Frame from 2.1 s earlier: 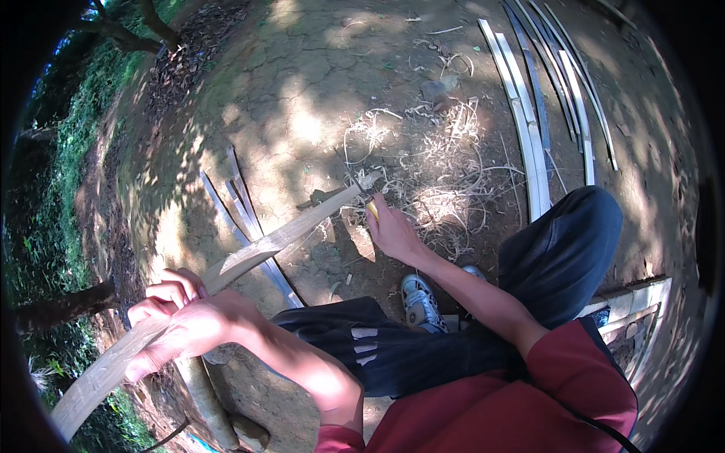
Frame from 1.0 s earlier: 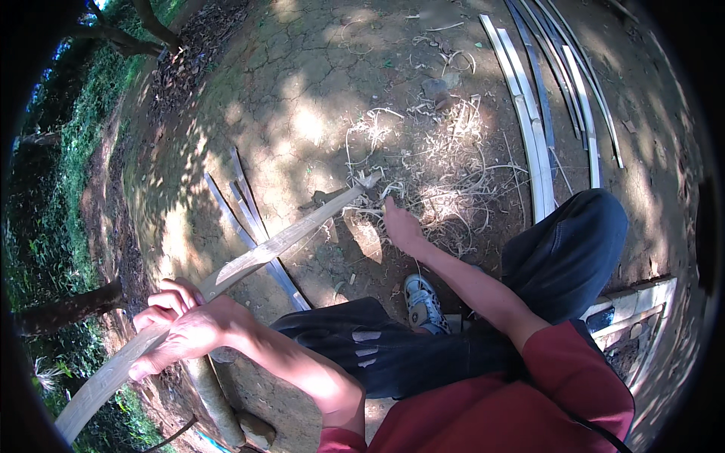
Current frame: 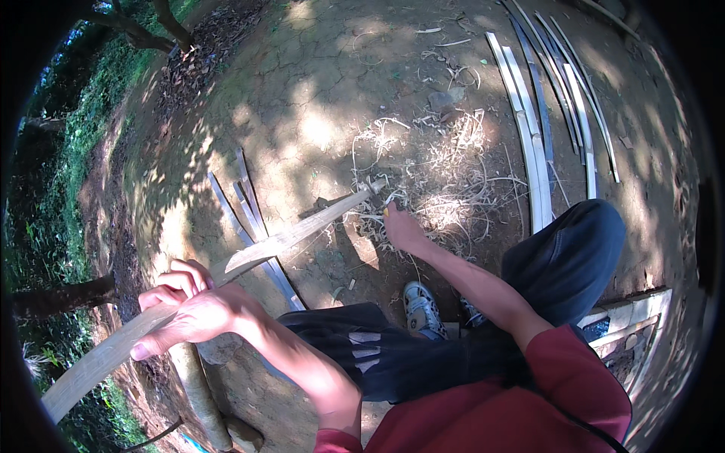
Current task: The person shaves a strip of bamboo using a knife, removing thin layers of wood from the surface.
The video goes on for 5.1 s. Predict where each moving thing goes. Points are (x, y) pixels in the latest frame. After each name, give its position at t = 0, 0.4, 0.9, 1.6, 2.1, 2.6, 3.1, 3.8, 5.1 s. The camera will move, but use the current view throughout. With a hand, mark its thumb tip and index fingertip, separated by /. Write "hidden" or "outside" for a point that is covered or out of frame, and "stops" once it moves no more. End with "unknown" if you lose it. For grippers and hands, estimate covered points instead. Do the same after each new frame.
wide pale bamboo strip: (236, 264) (232, 264) (239, 249) (255, 246) (251, 246) (247, 241) (248, 249) stops
yellow-handled knife: (382, 205) (400, 208) (367, 207) (406, 204) (376, 203) (386, 203) (368, 197) (370, 207) (400, 216)
left hand: (142, 363)/(172, 303) (140, 366)/(172, 299) (134, 356)/(166, 290) (128, 362)/(181, 296) (126, 364)/(171, 298) (123, 353)/(170, 290) (129, 364)/(172, 296) (128, 356)/(158, 295) (133, 362)/(170, 298)
right hand: (388, 217)/(394, 211) (402, 221)/(407, 214) (376, 219)/(382, 211) (410, 215)/(415, 211) (378, 217)/(385, 209) (387, 212)/(395, 207) (374, 213)/(380, 205) (375, 221)/(381, 214) (403, 226)/(407, 219)

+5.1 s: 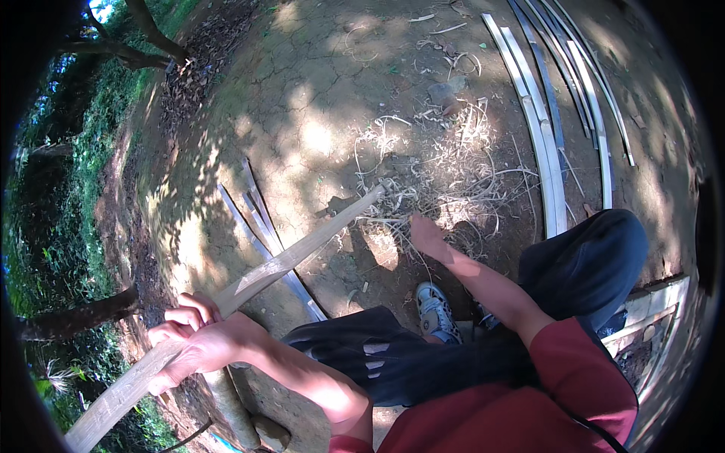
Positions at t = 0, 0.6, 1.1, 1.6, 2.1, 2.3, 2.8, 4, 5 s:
wide pale bamboo strip: (240, 291) (244, 290) (248, 283) (254, 294) (240, 299) (244, 301) (236, 310) (246, 301) (247, 298)
yellow-handled knife: (409, 216) (383, 211) (390, 211) (392, 219) (396, 208) (380, 220) (391, 219) (379, 222) (387, 211)
left hand: (156, 396)/(181, 337) (155, 394)/(180, 337) (151, 384)/(170, 332) (159, 393)/(177, 345) (164, 395)/(182, 345) (168, 398)/(189, 347) (174, 402)/(187, 348) (167, 404)/(188, 349) (165, 405)/(188, 347)
right hand: (413, 226)/(417, 218) (390, 221)/(396, 213) (392, 222)/(396, 214) (396, 228)/(399, 221) (399, 219)/(403, 211) (391, 229)/(395, 220) (397, 228)/(401, 220) (391, 226)/(394, 218) (393, 220)/(398, 211)

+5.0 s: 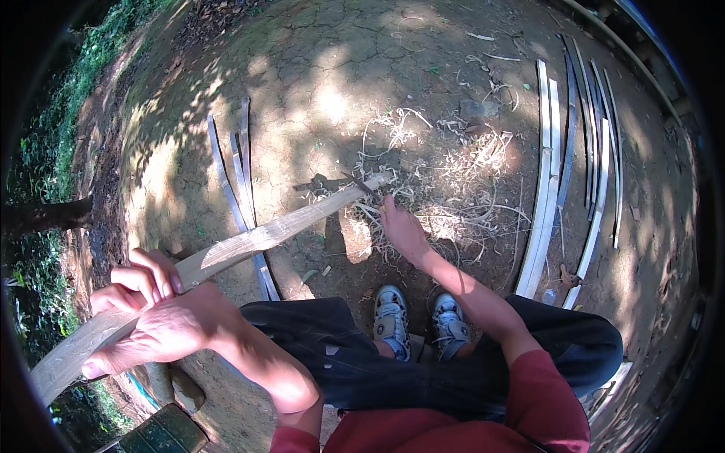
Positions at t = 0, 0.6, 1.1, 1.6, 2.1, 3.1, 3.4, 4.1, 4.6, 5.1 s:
wide pale bamboo strip: (220, 256) (228, 253) (220, 260) (228, 252) (232, 261) (246, 239) (243, 238) (242, 246) (241, 251) (232, 256)
yellow-handled knife: (379, 203) (391, 202) (375, 206) (372, 206) (392, 186) (384, 199) (385, 198) (380, 195) (392, 193) (383, 194)
left hand: (90, 384)/(127, 302) (93, 392)/(127, 303) (98, 388)/(127, 299) (93, 387)/(124, 301) (96, 397)/(125, 311) (82, 390)/(122, 298) (82, 388)/(122, 297) (89, 403)/(124, 307) (96, 404)/(128, 302) (96, 397)/(128, 306)
right hand: (382, 214)/(391, 206) (383, 214)/(391, 209) (380, 216)/(389, 212) (374, 218)/(381, 214) (398, 200)/(405, 196) (391, 212)/(393, 206) (390, 213)/(392, 203) (387, 206)/(390, 199) (396, 206)/(399, 202) (386, 210)/(392, 203)

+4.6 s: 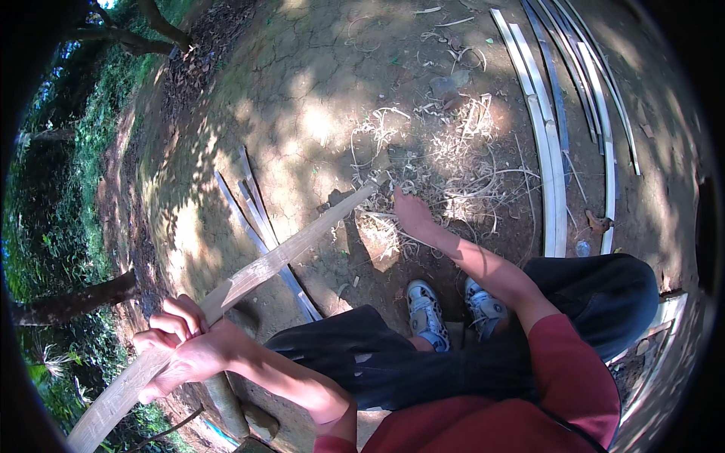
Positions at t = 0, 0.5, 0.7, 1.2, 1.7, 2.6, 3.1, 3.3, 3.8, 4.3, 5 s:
yellow-handled knife: (393, 194) (383, 197) (351, 216) (369, 196) (385, 203) (367, 206) (382, 198) (361, 211) (387, 196) (366, 204) (375, 198)
left hand: (146, 405)/(165, 338) (147, 403)/(167, 341) (145, 399)/(166, 342) (143, 401)/(173, 355) (142, 393)/(186, 350) (145, 395)/(187, 351) (137, 386)/(171, 338) (139, 389)/(170, 341) (133, 390)/(171, 340) (131, 393)/(173, 343) (142, 400)/(181, 349)
right hand: (400, 205)/(403, 199) (390, 211)/(395, 203) (363, 229)/(367, 214) (374, 211)/(380, 201) (388, 214)/(395, 204) (381, 218)/(386, 209) (389, 211)/(393, 203) (374, 219)/(380, 209) (389, 207)/(392, 198) (382, 211)/(386, 203) (395, 206)/(398, 198)

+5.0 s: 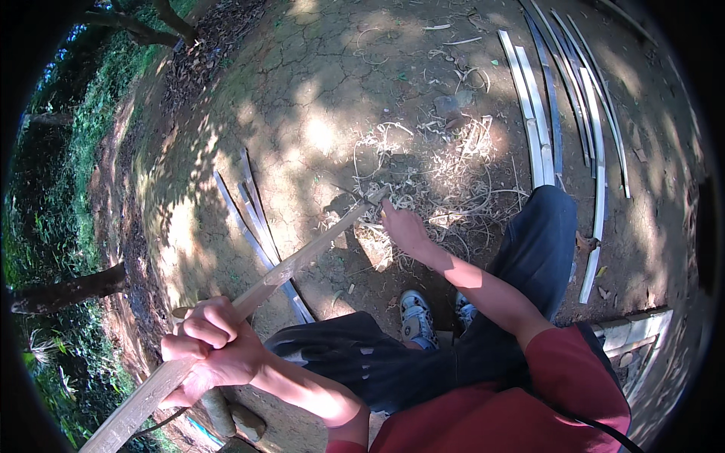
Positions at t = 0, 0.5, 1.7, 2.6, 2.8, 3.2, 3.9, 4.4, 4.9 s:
wide pale bamboo strip: (258, 292) (254, 293) (229, 304) (258, 323) (258, 327) (252, 325) (261, 335) (258, 333) (259, 327)
yellow-handled knife: (378, 207) (385, 207) (338, 245) (345, 264) (380, 237) (353, 256) (380, 239) (374, 245) (346, 270)
left hand: (159, 404)/(203, 352) (157, 398)/(199, 347) (168, 381)/(184, 324) (194, 420)/(213, 356) (196, 422)/(214, 359) (189, 414)/(204, 353) (204, 427)/(220, 366) (198, 423)/(213, 363) (199, 420)/(214, 362)
right hand: (397, 217)/(400, 209) (390, 217)/(398, 209) (353, 267)/(353, 246) (365, 281)/(365, 260) (385, 254)/(386, 237) (368, 274)/(369, 256) (382, 257)/(388, 239) (380, 270)/(382, 250) (366, 286)/(367, 265)

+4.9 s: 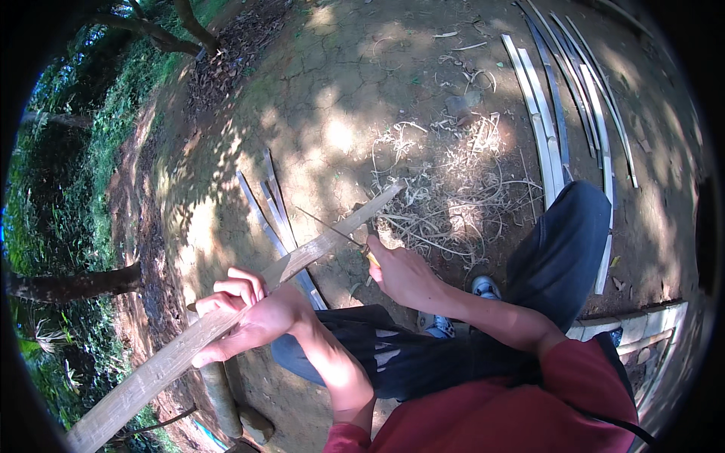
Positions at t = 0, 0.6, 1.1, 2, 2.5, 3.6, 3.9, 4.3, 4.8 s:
wide pale bamboo strip: (278, 272) (273, 273) (274, 273) (269, 275) (274, 269) (262, 256) (246, 253) (211, 217) (335, 107)
yellow-handled knife: (362, 247) (379, 228) (371, 239) (373, 235) (378, 232) (436, 192) (423, 175) (377, 175) (385, 138)
left hand: (200, 367)/(228, 307) (198, 365)/(222, 307) (198, 368)/(220, 309) (188, 365)/(212, 314) (186, 356)/(214, 308) (184, 330)/(215, 282) (165, 321)/(202, 278) (85, 234)/(158, 219) unknown
right hand: (381, 262)/(383, 243) (388, 251)/(390, 229) (385, 253)/(388, 238) (381, 256)/(385, 236) (389, 249)/(392, 235) (435, 201)/(442, 192) (420, 194)/(419, 188) (365, 219)/(360, 200) (352, 166)/(375, 174)

